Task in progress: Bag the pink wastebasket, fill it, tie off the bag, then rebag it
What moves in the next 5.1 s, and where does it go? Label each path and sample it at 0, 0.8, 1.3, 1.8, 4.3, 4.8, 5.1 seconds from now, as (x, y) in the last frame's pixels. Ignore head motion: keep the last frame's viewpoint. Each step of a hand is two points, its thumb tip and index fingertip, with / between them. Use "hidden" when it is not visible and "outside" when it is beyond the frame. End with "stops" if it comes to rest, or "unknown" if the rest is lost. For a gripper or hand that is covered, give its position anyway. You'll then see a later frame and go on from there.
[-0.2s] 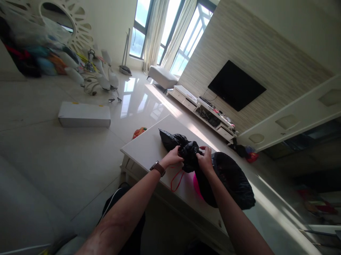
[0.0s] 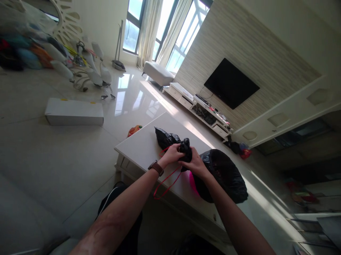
black drawstring trash bag: (176, 145) (192, 151) (187, 169) (197, 168) (171, 168) (162, 156) (157, 154)
left hand: (184, 154)/(184, 152) (167, 137)/(165, 127) (174, 145)/(178, 138) (178, 152)/(177, 146) (173, 146)/(170, 136) (167, 163)/(168, 153) (178, 178)/(175, 166)
right hand: (184, 159)/(187, 148) (221, 159)/(223, 155) (192, 149)/(189, 146) (211, 144)/(211, 140) unknown

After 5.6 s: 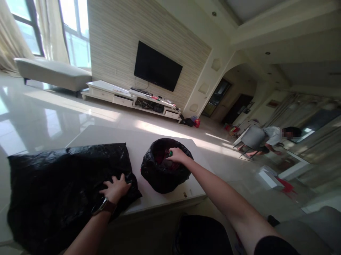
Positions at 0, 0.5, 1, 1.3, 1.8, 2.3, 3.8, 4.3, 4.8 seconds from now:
pink plastic wastebasket: (164, 166) (164, 166) (164, 166) (168, 164) (168, 161) (165, 166) (169, 201) (169, 222) (169, 194)
black drawstring trash bag: (164, 166) (166, 164) (167, 164) (168, 164) (169, 161) (166, 165) (184, 213) (190, 254) outside
black drawstring trash bag: (67, 191) (75, 187) stops
left hand: (129, 181)/(123, 176) (142, 169)/(140, 169) (146, 170)/(146, 170) (144, 165)/(146, 167) (147, 163)/(148, 165) (145, 168)/(145, 168) (144, 235)/(136, 222) outside (151, 228)/(148, 227)
right hand: (167, 160)/(168, 155) (187, 158)/(186, 157) (206, 229)/(204, 230) (199, 179)/(196, 179) (186, 166)/(188, 164) (191, 166)/(188, 167) (224, 232)/(216, 206) outside unknown

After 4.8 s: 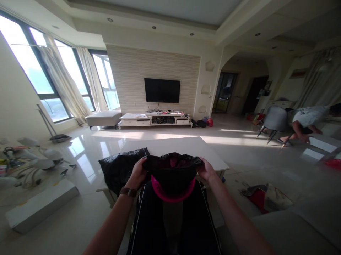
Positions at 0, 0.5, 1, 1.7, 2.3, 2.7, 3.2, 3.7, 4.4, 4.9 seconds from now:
black drawstring trash bag: (174, 172) (182, 184) (180, 190) (184, 210) (180, 212) (182, 214) (182, 228) (184, 240) (179, 249) (183, 234)
left hand: (150, 159)/(149, 159) (146, 186)/(142, 188) (135, 193)/(134, 189) (129, 211)/(125, 202) (128, 223)/(125, 210) (126, 226)/(123, 213) (132, 231)/(131, 219) outside/(146, 246) outside/(144, 248) (150, 254)/(155, 215)

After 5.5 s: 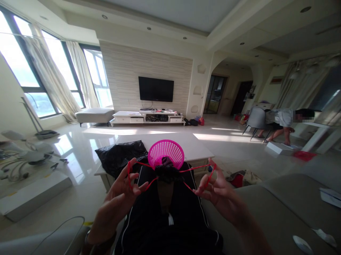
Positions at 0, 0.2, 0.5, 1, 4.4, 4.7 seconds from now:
pink plastic wastebasket: (166, 155) (166, 155) (166, 155) (166, 155) (165, 151) (165, 147)
black drawstring trash bag: (168, 172) (168, 172) (164, 176) (167, 177) (195, 150) (195, 151)
left hand: (126, 192)/(130, 162) (141, 186)/(134, 160) (128, 200)/(138, 182) (136, 193)/(144, 198) (157, 156)/(155, 159) (159, 148)/(156, 149)
right hand: (217, 188)/(209, 160) (228, 187)/(210, 159) (211, 181)/(202, 176) (229, 222)/(217, 228) (204, 150)/(205, 150) unknown

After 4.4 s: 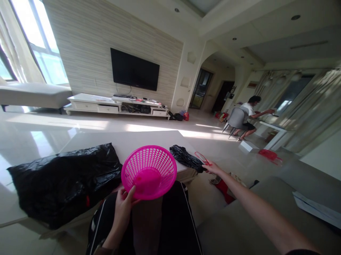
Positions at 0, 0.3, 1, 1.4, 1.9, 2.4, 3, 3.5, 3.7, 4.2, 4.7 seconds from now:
pink plastic wastebasket: (149, 172) (149, 165) (153, 160) stops
black drawstring trash bag: (67, 183) (67, 183) (67, 183) (67, 183) (67, 183) (67, 183) (67, 183) (67, 183) (79, 178) (45, 184) outside
left hand: (136, 185)/(131, 188) (139, 168)/(134, 171) (114, 227)/(115, 209) (110, 232)/(113, 213) (110, 233)/(113, 213) (111, 233)/(114, 213) (113, 232)/(113, 214) (67, 221)/(67, 221) (48, 206)/(49, 200) outside unknown

